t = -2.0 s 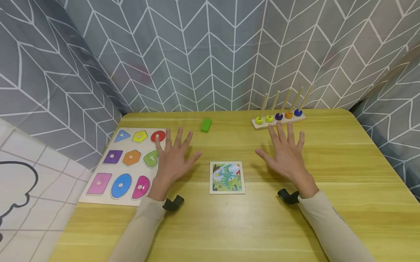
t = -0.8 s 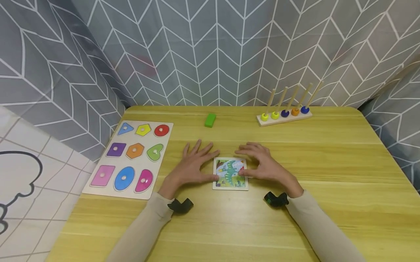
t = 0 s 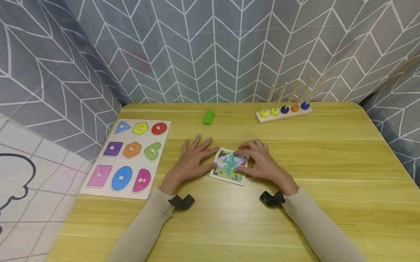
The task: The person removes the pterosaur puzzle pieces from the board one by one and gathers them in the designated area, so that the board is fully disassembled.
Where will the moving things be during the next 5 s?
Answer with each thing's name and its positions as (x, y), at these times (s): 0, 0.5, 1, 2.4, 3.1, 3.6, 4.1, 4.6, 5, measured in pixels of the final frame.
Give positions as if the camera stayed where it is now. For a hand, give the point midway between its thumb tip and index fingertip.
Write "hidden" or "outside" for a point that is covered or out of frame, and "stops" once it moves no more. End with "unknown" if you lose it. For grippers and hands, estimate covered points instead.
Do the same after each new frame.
puzzle piece with dark leaves: (224, 155) (227, 151) (228, 148) (233, 150) (233, 150) (233, 150) (231, 148) (224, 149) (224, 150)
pale blue and white puzzle piece: (241, 160) (243, 158) (242, 158) (242, 165) (242, 166) (242, 165) (241, 163) (241, 151) (241, 150)
left hand: (217, 156) (218, 157) (216, 155) (222, 164) (222, 164) unknown
right hand: (232, 163) (233, 161) (235, 158) (230, 154) (230, 155) (230, 156) (230, 152) (232, 150) (233, 150)

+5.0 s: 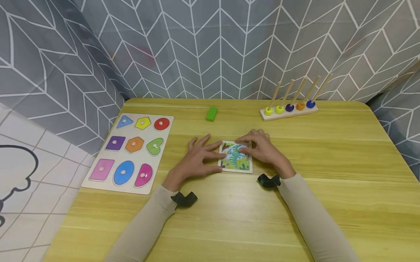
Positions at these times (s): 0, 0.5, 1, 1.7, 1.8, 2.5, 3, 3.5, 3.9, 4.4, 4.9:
puzzle piece with dark leaves: (228, 148) (228, 147) (228, 147) (228, 146) (228, 146) (230, 145) (255, 134) (262, 135) (262, 135) (264, 132) (263, 130)
right hand: (236, 147) (228, 146) (226, 148) (227, 147) (227, 147) (228, 143) (255, 130) (263, 130) (263, 135) (265, 130) (264, 129)

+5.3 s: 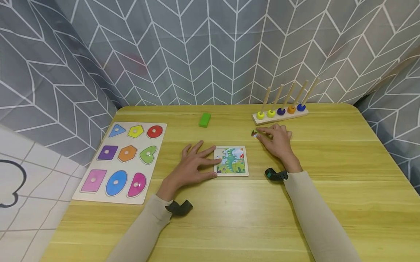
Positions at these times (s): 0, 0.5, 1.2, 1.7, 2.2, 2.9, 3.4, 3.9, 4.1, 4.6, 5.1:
right hand: (256, 132) (254, 132) (253, 131) (244, 135) (231, 149) (224, 154) (223, 153) (223, 154) (223, 154) stops

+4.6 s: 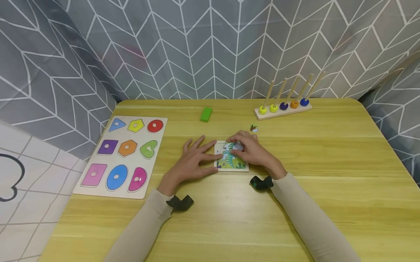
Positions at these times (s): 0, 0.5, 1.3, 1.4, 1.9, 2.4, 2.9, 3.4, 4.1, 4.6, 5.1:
puzzle piece with teal dinosaur pattern: (230, 147) (230, 147) (231, 146) (231, 146) (231, 146) (234, 143) (260, 131) (269, 129) stops
right hand: (227, 147) (227, 147) (228, 146) (228, 146) (227, 145) (233, 139) (259, 127) (269, 125) stops

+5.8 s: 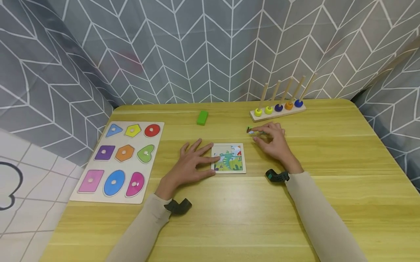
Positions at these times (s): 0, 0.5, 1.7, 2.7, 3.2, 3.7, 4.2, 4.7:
pale blue and white puzzle piece: (236, 149) (236, 149) (236, 149) (235, 150) (236, 149) (241, 146) (259, 137) (277, 132)
right hand: (252, 135) (234, 149) (231, 156) (232, 150) (234, 148) (239, 145) (258, 135) (276, 130)

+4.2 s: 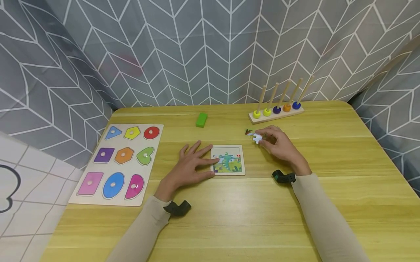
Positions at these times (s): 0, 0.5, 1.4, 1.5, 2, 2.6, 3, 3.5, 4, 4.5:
pale blue and white puzzle piece: (257, 138) (275, 134) (278, 132) (278, 133) (279, 132) (279, 132) (279, 131) (279, 131) (279, 131) hidden
right hand: (256, 137) (274, 132) (280, 131) (280, 131) (279, 132) (280, 131) (279, 131) (279, 129) (269, 130) (250, 138)

